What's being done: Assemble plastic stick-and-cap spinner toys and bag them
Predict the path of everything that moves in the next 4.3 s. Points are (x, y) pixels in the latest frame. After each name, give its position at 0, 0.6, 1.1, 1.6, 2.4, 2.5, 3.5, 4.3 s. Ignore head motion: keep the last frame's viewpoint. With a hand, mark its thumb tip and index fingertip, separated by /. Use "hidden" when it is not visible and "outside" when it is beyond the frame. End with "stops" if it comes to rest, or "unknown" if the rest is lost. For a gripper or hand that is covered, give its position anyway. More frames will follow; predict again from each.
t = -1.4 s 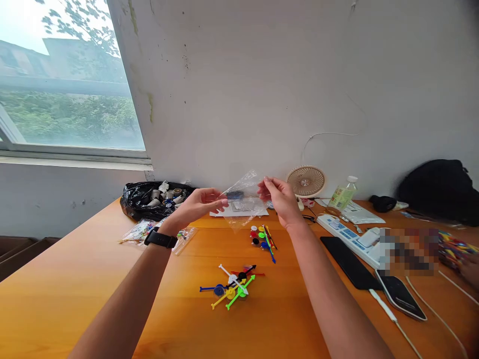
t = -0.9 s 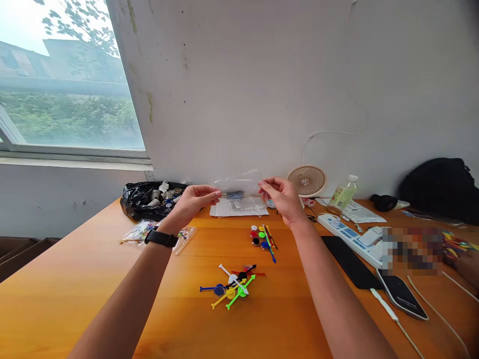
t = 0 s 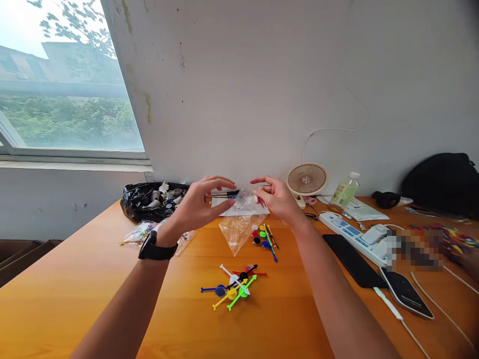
clear zip bag: (239, 221) (240, 231) (244, 205) (236, 202) (235, 219) (235, 219) (219, 209) (212, 217)
red spinner toy: (244, 275) (244, 275) (244, 275) (244, 275) (244, 275) (244, 275) (244, 275) (248, 253)
left hand: (234, 203)/(236, 188) (240, 208)/(241, 211) (235, 193)/(233, 191) (239, 193)/(236, 182) (233, 194)/(236, 204) (234, 195)/(236, 206) (232, 212)/(223, 179) (229, 223)/(227, 195)
right hand: (252, 191)/(249, 184) (257, 195)/(240, 186) (258, 228)/(227, 193) (227, 226)/(235, 174) (245, 191)/(244, 183) (247, 191)/(245, 187) (249, 228)/(247, 225) (255, 259)/(251, 257)

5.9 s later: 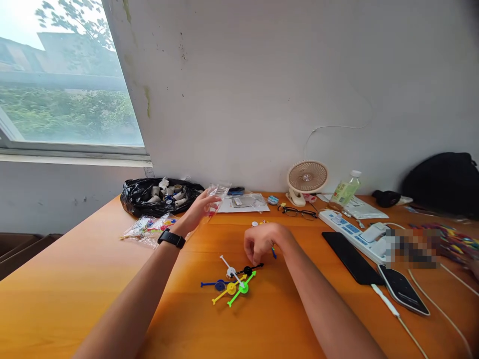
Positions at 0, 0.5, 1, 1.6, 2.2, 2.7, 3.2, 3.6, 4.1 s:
clear zip bag: (212, 204) (213, 207) (220, 220) (224, 224) (209, 219) (216, 216) (222, 218) (208, 215) (210, 215)
red spinner toy: (213, 209) (216, 217) (217, 233) (223, 238) (206, 228) hidden hidden hidden hidden
black spinner toy: (247, 270) (247, 260) (255, 193) (234, 217) (210, 221) hidden hidden hidden hidden
white spinner toy: (231, 272) (231, 272) (231, 272) (231, 272) (231, 265) (247, 201) (231, 211) hidden hidden
yellow spinner toy: (231, 288) (231, 288) (231, 288) (231, 288) (231, 288) (231, 288) (231, 288) (231, 288) (236, 242)
left hand: (219, 198)/(221, 190) (218, 195)/(222, 197) (224, 215)/(237, 208) (230, 222)/(247, 212) (220, 214)/(224, 203) (218, 224)/(226, 202) (226, 226)/(240, 201) (218, 218)/(228, 196) (217, 222)/(229, 198)
right hand: (258, 267)/(255, 264) (256, 261)/(254, 257) (259, 191)/(259, 195) (243, 202)/(238, 209) (239, 275)/(245, 268) (253, 201)/(254, 204) (244, 194)/(237, 204) (248, 270)/(249, 263) (243, 234)/(243, 235)

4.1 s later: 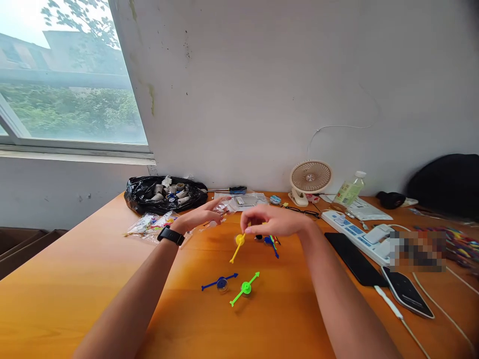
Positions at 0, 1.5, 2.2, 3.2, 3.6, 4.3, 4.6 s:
clear zip bag: (213, 213) (209, 210) (223, 215) (210, 206) (226, 211) (227, 218) (229, 220)
yellow spinner toy: (239, 240) (218, 211) hidden (222, 206) (235, 216) (239, 223) (241, 224)
blue spinner toy: (222, 282) (223, 270) (231, 209) (205, 216) (217, 224) (223, 227) (223, 232)
green spinner toy: (246, 288) (246, 288) (246, 288) (232, 256) (252, 189) (238, 217) (226, 231)
left hand: (220, 221)/(232, 198) (212, 215)/(226, 195) (228, 224)/(245, 206) (213, 211)/(231, 189) (227, 220)/(243, 204) (234, 225)/(253, 197) (236, 227)/(256, 193)
right hand: (246, 233)/(246, 234) (235, 268)/(235, 265) (238, 205)/(236, 207) (232, 271)/(234, 261) (258, 184)/(256, 190) (242, 213)/(236, 224) (256, 225)/(253, 220)

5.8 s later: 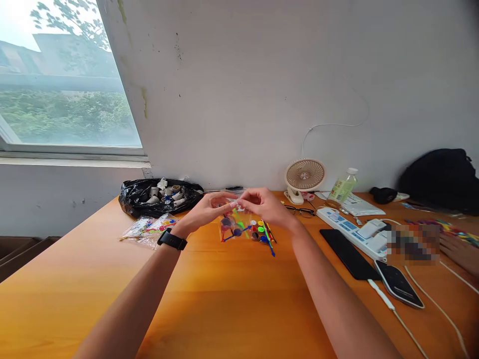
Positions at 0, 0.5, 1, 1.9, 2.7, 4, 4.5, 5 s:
clear zip bag: (235, 221) (239, 207) (243, 209) (234, 212) (236, 206) (234, 215) (233, 209) (233, 207)
red spinner toy: (226, 228) (229, 215) (234, 217) (225, 227) (228, 217) (224, 226) (224, 218) (225, 216)
black spinner toy: (226, 222) (235, 205) (239, 207) (231, 217) (232, 210) (229, 219) (228, 214) (229, 210)
yellow spinner toy: (237, 216) (243, 199) (248, 199) (240, 211) (241, 204) (238, 214) (236, 208) (238, 204)
blue spinner toy: (237, 232) (241, 220) (246, 224) (236, 230) (239, 221) (234, 230) (233, 222) (235, 219)
green spinner toy: (240, 225) (247, 211) (253, 214) (245, 223) (245, 211) (242, 222) (239, 214) (241, 211)
left hand: (238, 206)/(240, 206) (235, 204)/(237, 199) (238, 204)/(238, 204) (222, 190)/(226, 189) (228, 189)/(227, 181) (223, 196)/(224, 196) (226, 197)/(225, 197) (221, 193)/(223, 191)
right hand: (237, 202)/(241, 208) (243, 189)/(246, 193) (250, 181)/(249, 190) (253, 188)/(248, 185) (249, 189)/(253, 173) (249, 196)/(245, 195) (241, 196)/(241, 198) (249, 191)/(248, 190)

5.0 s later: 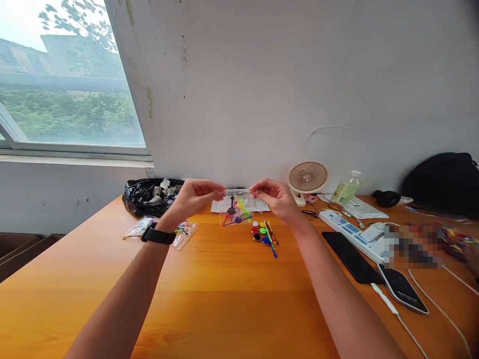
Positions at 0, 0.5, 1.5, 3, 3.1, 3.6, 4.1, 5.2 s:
clear zip bag: (237, 207) (234, 207) (241, 210) (192, 199) (185, 200) (175, 222) stops
black arrow stick: (272, 233) (272, 233) (272, 233) (272, 233) (272, 233) (275, 235) (277, 235) (236, 253)
black round cap: (257, 236) (257, 236) (257, 236) (257, 236) (257, 236) (257, 236) (259, 238) (238, 251)
left hand: (224, 193)/(225, 191) (230, 194)/(231, 188) (229, 195)/(229, 193) (196, 189)/(193, 193) (190, 193)/(189, 195) (239, 223)/(240, 219) (259, 246)/(263, 235) (242, 256)/(245, 249)
right hand: (251, 191)/(251, 191) (245, 195)/(248, 184) (260, 190)/(255, 193) (257, 204)/(258, 209) (264, 214)/(266, 217) (275, 240)/(280, 239) (275, 234)/(279, 235) (245, 254)/(243, 258)

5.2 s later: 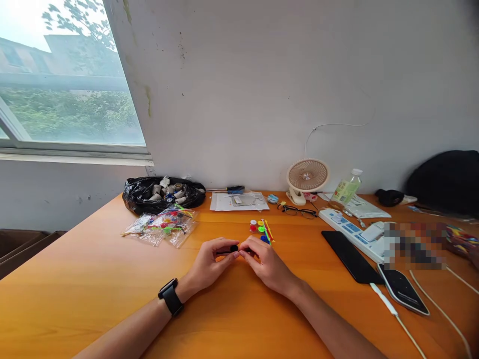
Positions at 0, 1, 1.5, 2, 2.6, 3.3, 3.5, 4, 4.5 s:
black arrow stick: (231, 250) (238, 251) (235, 245) (223, 231) (223, 233) (224, 232) (221, 231) (225, 243) (229, 242)
black round cap: (234, 248) (235, 248) (232, 243) (222, 231) (222, 233) (223, 231) (219, 233) hidden hidden
blue arrow stick: hidden hidden hidden (270, 245) (269, 235) (268, 224) (270, 226) (266, 224) (259, 225)
left hand: (239, 254)/(242, 248) (236, 252)/(236, 246) (232, 246)/(231, 240) (219, 232)/(221, 226) (220, 233)/(221, 224) (219, 231)/(221, 228) (212, 224)/(219, 229) (229, 244)/(229, 242) (235, 248)/(236, 254)
right hand: (242, 252)/(240, 256) (252, 245)/(248, 223) (268, 228)/(271, 254) (270, 236)/(270, 238) (273, 241)/(276, 246) (278, 230)/(271, 233) (276, 233)/(268, 235) (269, 234)/(264, 236) (259, 238)/(258, 237)

